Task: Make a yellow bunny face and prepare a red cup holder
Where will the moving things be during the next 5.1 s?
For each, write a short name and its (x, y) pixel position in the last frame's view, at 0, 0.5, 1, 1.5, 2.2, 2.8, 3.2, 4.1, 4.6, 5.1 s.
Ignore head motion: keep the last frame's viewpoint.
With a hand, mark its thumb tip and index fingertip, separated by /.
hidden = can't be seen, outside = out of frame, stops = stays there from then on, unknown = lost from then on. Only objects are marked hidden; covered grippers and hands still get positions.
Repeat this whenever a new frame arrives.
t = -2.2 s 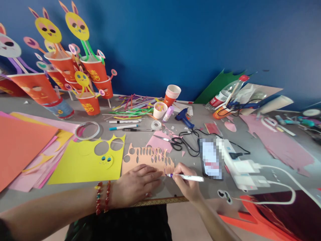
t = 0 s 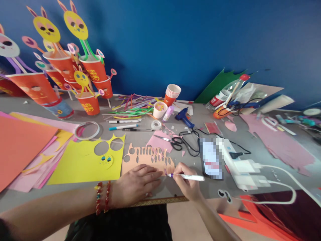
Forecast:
white marker with purple tip: (186, 177) (185, 175) (186, 175) (189, 176) (193, 176) (193, 176) (193, 175) (193, 176) (194, 177) (193, 175)
right hand: (176, 172)/(179, 180) (175, 171)/(178, 178) (176, 170)/(178, 178) (177, 171)/(180, 179) (182, 169)/(184, 176) (182, 169)/(184, 177) (182, 168)/(184, 177) (183, 172)/(185, 180) (183, 171)/(186, 179) (182, 169)/(184, 177)

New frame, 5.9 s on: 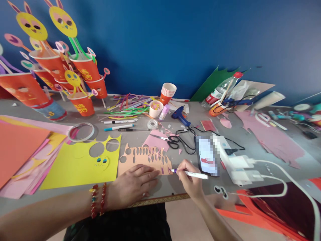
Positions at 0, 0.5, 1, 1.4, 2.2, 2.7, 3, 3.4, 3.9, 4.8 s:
white marker with purple tip: (190, 173) (190, 174) (190, 173) (189, 173) (189, 174) (191, 172) (191, 175) (189, 174) (191, 174) (202, 163)
left hand: (149, 194)/(160, 182) (149, 195)/(159, 181) (150, 195)/(159, 181) (149, 194)/(159, 181) (149, 194)/(159, 181) (148, 192)/(160, 182) (148, 191)/(159, 182) (148, 190)/(160, 182) (147, 190)/(158, 182) (137, 195)/(150, 187)
right hand: (179, 169)/(181, 176) (180, 171)/(183, 178) (180, 168)/(182, 176) (179, 168)/(181, 176) (179, 171)/(183, 179) (180, 166)/(180, 168) (181, 171)/(183, 176) (180, 170)/(181, 175) (180, 171)/(182, 176) (194, 154)/(194, 153)

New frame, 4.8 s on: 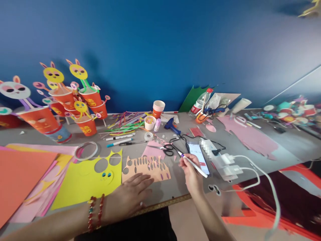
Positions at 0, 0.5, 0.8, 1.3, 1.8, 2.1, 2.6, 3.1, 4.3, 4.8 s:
white marker with purple tip: (192, 164) (189, 164) (188, 161) (186, 165) (193, 157) (192, 150) (183, 137) (182, 143) (138, 163) (119, 199)
left hand: (142, 202)/(152, 193) (135, 190)/(141, 188) (134, 182)/(138, 185) (143, 187)/(149, 188) unknown
right hand: (185, 157)/(185, 157) (181, 157)/(181, 156) (180, 154)/(179, 155) (176, 158)/(176, 156) (186, 149)/(186, 147) (185, 141)/(184, 139) (181, 129)/(180, 126) (171, 137)/(169, 137) (146, 162)/(144, 163) (121, 202)/(126, 202)

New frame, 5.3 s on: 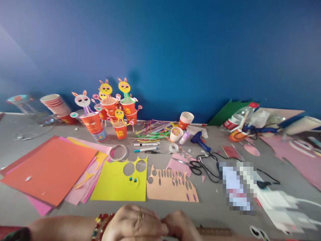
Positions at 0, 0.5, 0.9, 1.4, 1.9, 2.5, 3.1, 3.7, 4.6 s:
white marker with purple tip: (146, 178) (139, 158) (145, 149) (137, 148) (137, 148) (137, 148) (137, 148) (137, 148) hidden
peach paper sheet with cutouts: (172, 185) (172, 185) (172, 185) (172, 185) (172, 185) (172, 185) (174, 188) (181, 187) (143, 162)
black-handled scissors: (191, 165) (191, 165) (191, 165) (191, 165) (207, 182) (203, 187) (199, 182) (216, 182) (181, 162)
right hand: outside (179, 189)/(177, 182) (200, 173)/(197, 170) (199, 170)/(194, 166) (206, 184)/(206, 180) (195, 187)/(199, 182) (199, 191)/(199, 179) (210, 189)/(213, 176) (174, 164)/(180, 154)

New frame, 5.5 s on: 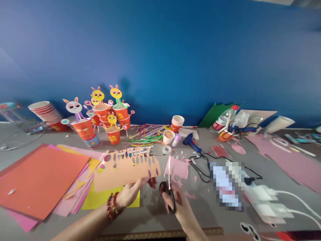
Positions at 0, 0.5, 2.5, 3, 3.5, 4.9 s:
black-handled scissors: (169, 187) (157, 188) (155, 187) (155, 187) (158, 188) (162, 189)
left hand: (147, 175)/(155, 186) (143, 171)/(150, 181) (144, 171)/(151, 177) (144, 170)/(151, 176) (144, 171)/(152, 181) (145, 171)/(152, 182)
right hand: (162, 192)/(162, 190) (153, 190)/(154, 196) (151, 185)/(153, 193) (152, 185)/(154, 194) (153, 186)/(157, 196) (156, 192)/(164, 199)

